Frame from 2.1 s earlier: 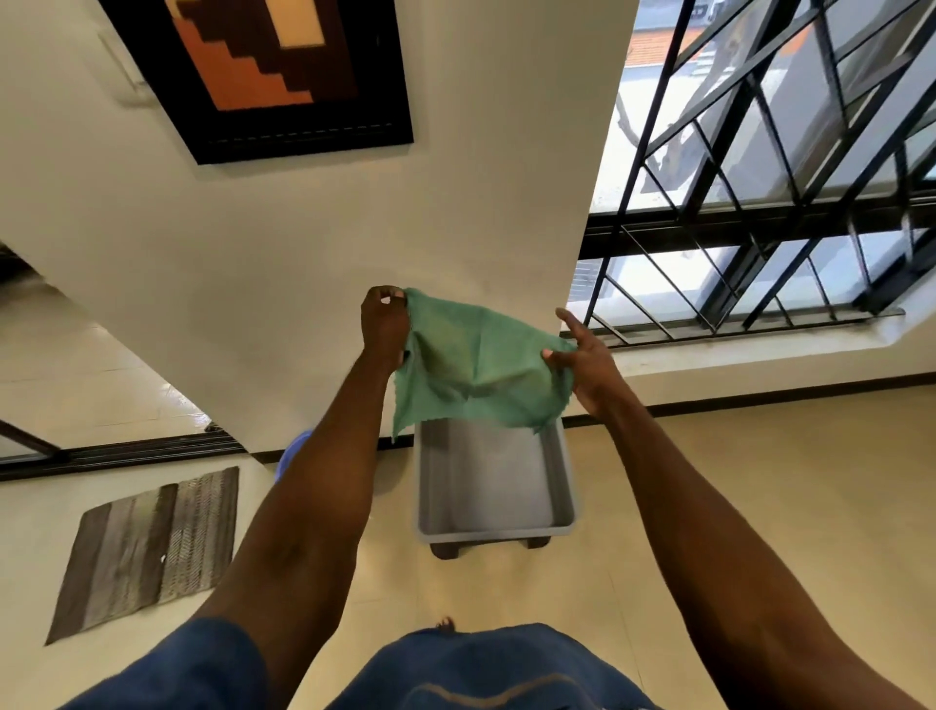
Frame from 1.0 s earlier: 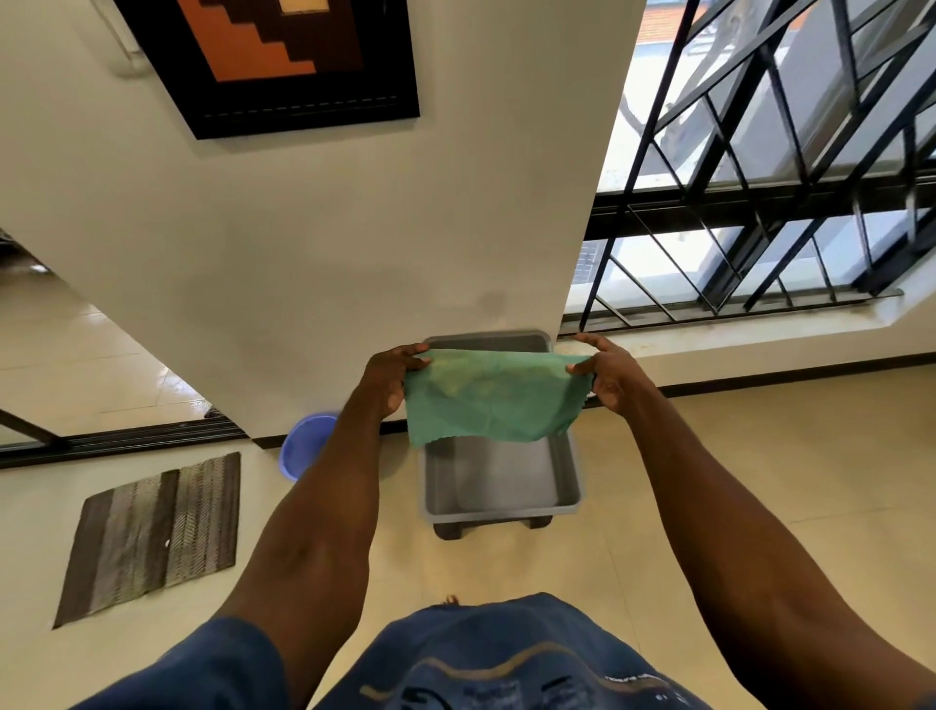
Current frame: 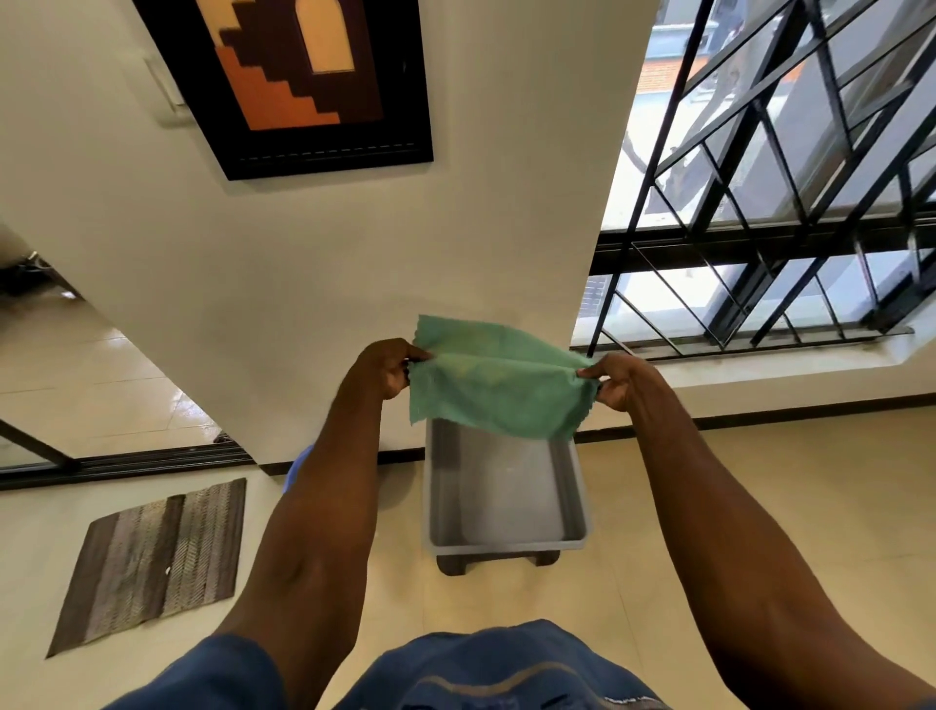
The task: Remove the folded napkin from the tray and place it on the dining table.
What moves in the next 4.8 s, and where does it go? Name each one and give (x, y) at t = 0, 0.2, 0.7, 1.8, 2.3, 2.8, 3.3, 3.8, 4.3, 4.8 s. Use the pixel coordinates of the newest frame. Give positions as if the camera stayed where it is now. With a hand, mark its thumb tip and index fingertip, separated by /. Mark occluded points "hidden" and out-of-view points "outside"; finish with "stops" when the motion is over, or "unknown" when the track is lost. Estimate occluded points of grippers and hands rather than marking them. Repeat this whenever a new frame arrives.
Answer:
mint green cloth napkin: (500, 378) (500, 415) (510, 305) (496, 346) (491, 408) (444, 388) (478, 398) (502, 439) (488, 421) (494, 396)
left hand: (424, 363)/(430, 360) (427, 375)/(431, 377) (407, 327)/(422, 319) (420, 314)/(412, 301) (434, 364)/(434, 362) (477, 344)/(484, 338) (436, 311)/(428, 308) (452, 395)/(479, 412) (469, 396)/(451, 383) (464, 379)/(461, 374)
right hand: (579, 380)/(573, 372) (575, 387)/(572, 391) (595, 328)/(585, 319) (571, 327)/(581, 326) (558, 402)/(559, 395) (475, 391)/(480, 376) (482, 365)/(481, 367) (513, 398)/(511, 396) (526, 415)/(540, 390) (538, 375)/(539, 381)

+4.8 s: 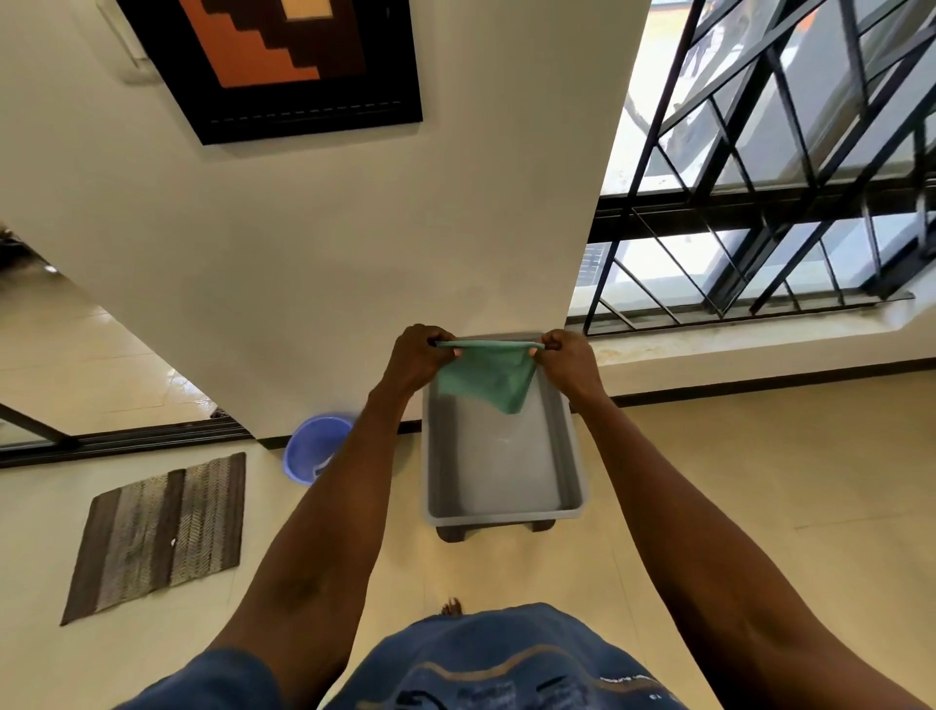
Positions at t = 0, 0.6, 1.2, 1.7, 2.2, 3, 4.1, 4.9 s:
mint green cloth napkin: (490, 372) (489, 360) (537, 370) (730, 375) outside outside hidden hidden
left hand: (459, 355)/(456, 349) (447, 311)/(451, 326) (505, 372)/(515, 362) (700, 351)/(708, 354) outside outside unknown
right hand: (535, 350)/(536, 355) (513, 361)/(513, 356) (572, 391)/(566, 368) (772, 398)/(781, 379) outside outside unknown

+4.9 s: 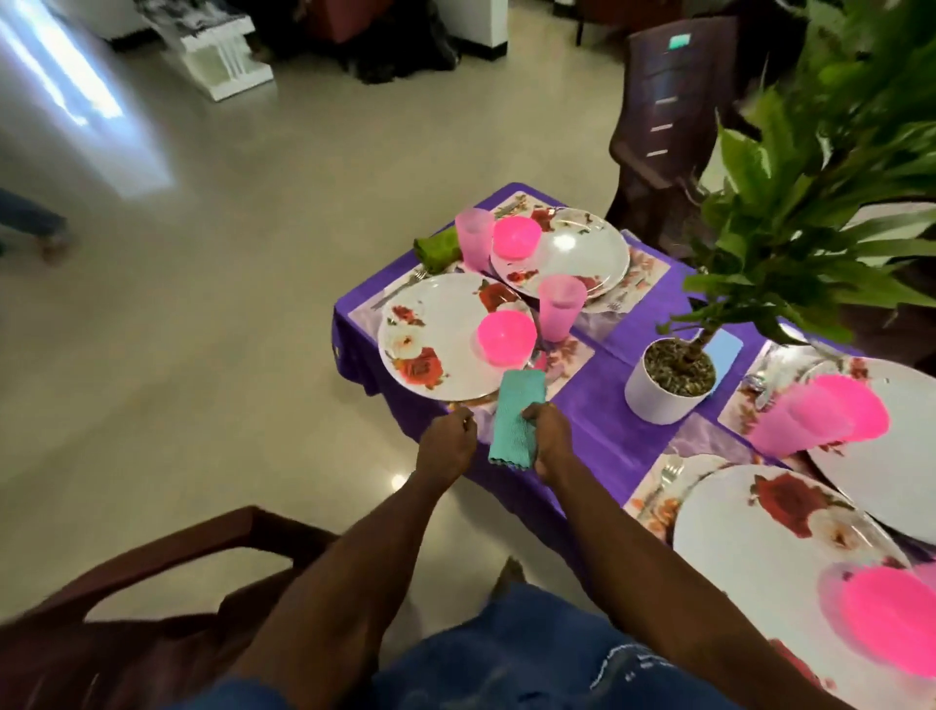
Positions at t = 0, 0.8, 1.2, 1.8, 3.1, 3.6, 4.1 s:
mint green cloth napkin: (516, 417) (582, 398) (581, 399) (578, 400) stops
left hand: (468, 418)/(467, 428) (542, 370)/(544, 375) (549, 398)/(560, 390) (544, 410)/(560, 387) (446, 355)/(447, 358) (415, 312)/(418, 314) (384, 304)/(393, 306)
right hand: (521, 419)/(522, 412) (580, 402)/(589, 398) (577, 423)/(598, 413) (576, 427)/(595, 410) (478, 372)/(481, 376) (437, 324)/(442, 324) (397, 329)/(407, 333)

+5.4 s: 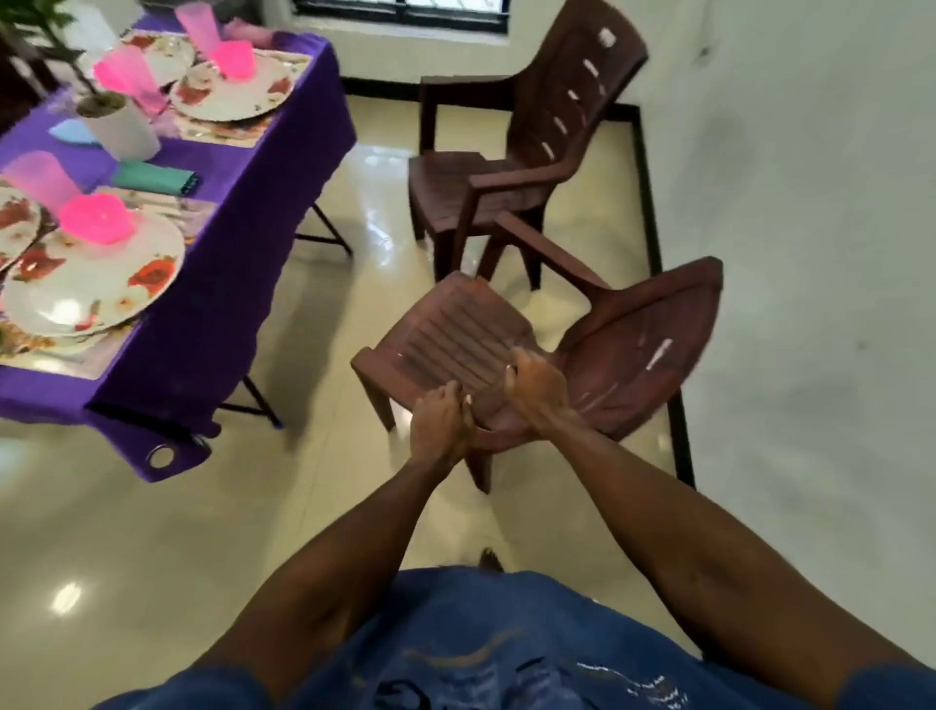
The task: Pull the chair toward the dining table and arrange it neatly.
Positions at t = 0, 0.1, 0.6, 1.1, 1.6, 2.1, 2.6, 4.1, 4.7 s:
brown plastic armchair: (505, 359) (505, 359) (538, 361) (558, 337) (526, 285) (515, 249) (513, 251) (457, 318) (461, 313)
left hand: (464, 395)/(462, 396) (490, 395)/(486, 392) (680, 389)/(619, 356) (669, 378)/(636, 341) (624, 303)/(593, 272) (602, 266)/(582, 256) (583, 270)/(574, 273) (532, 344)/(495, 338) (550, 335)/(506, 325)
right hand: (514, 364)/(512, 355) (550, 359)/(548, 355) (693, 307)/(731, 298) (671, 283)/(687, 259) (611, 211)/(605, 193) (587, 203)/(589, 219) (591, 203)/(584, 210) (544, 266)/(513, 252) (555, 273)/(515, 243)

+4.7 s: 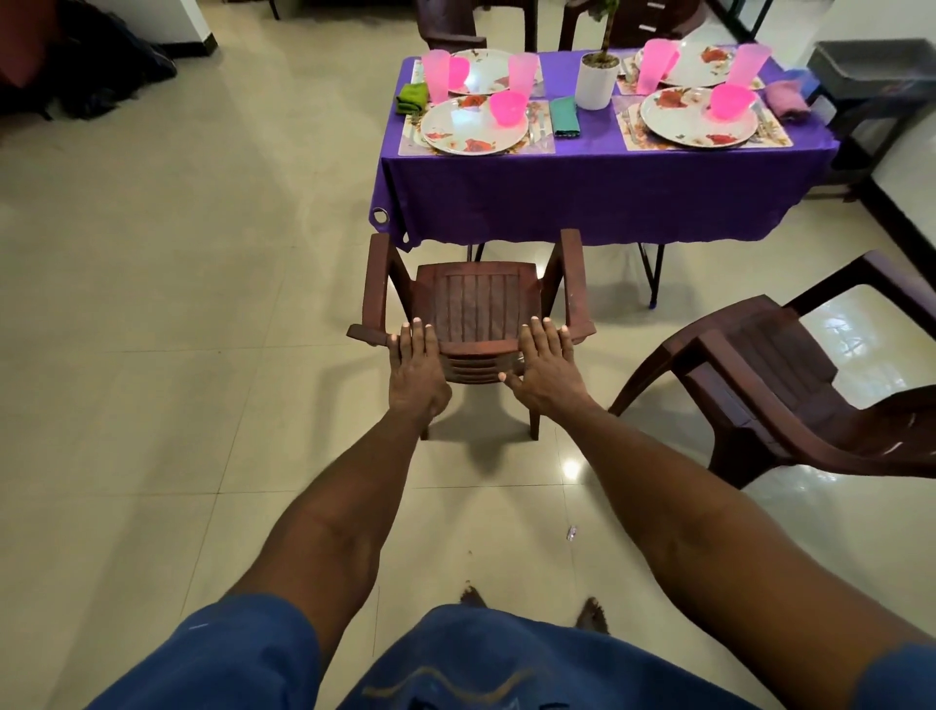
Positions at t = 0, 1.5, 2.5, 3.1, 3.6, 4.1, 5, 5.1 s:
brown plastic armchair: (475, 325) (533, 327) stops
brown plastic armchair: (797, 395) (825, 400) (800, 390) (777, 380) (719, 348) (690, 324) (682, 313) (681, 314)
left hand: (434, 380)/(424, 327) outside outside outside (901, 389)/(890, 378) (812, 339)/(810, 342) (796, 321)/(789, 324) (796, 326)/(789, 329)
right hand: (503, 371)/(526, 325) outside outside outside outside (897, 315)/(899, 338) (883, 294)/(880, 317) (885, 300)/(884, 323)

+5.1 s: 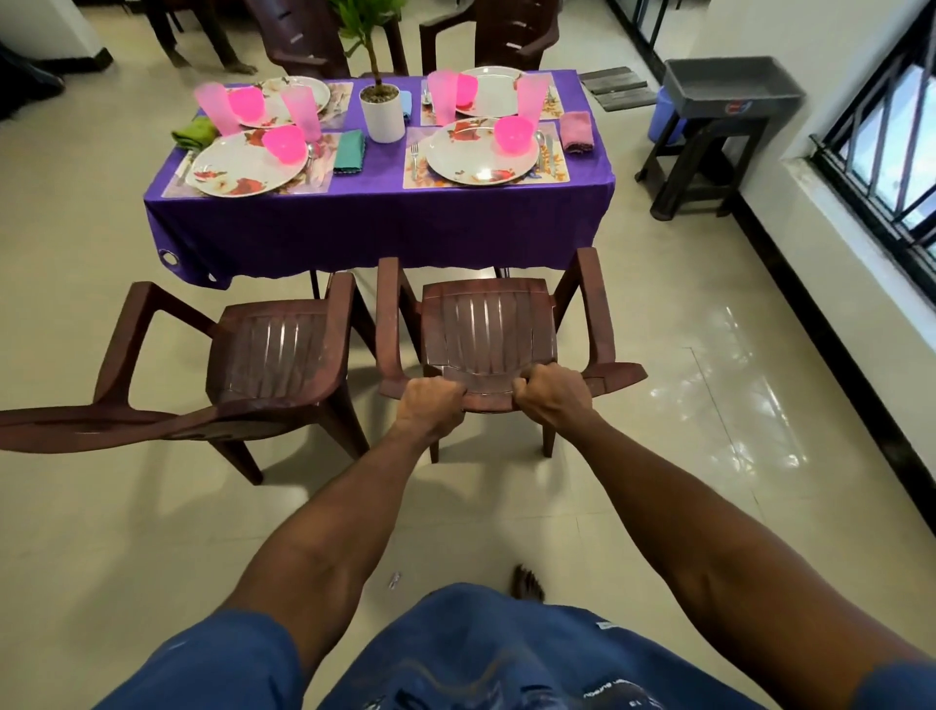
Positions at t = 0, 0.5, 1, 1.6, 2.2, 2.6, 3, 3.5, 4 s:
brown plastic armchair: (491, 351) (491, 356) (468, 356) (468, 356) (468, 356) (468, 356) (468, 356) hidden hidden
left hand: (454, 399)/(454, 402) (473, 413)/(463, 404) (516, 358)/(502, 369) (731, 331)/(718, 338) (727, 266)/(718, 269) (702, 203)/(693, 206) (690, 131)/(679, 136) (608, 70)/(602, 75) (565, 21)/(559, 24)
right hand: (522, 375)/(532, 397) (521, 385)/(532, 407) (546, 362)/(556, 377) (767, 356)/(757, 360) (775, 258)/(769, 263) (734, 191)/(725, 193) (718, 118)/(713, 124) (639, 51)/(633, 57) (589, 3)/(585, 6)

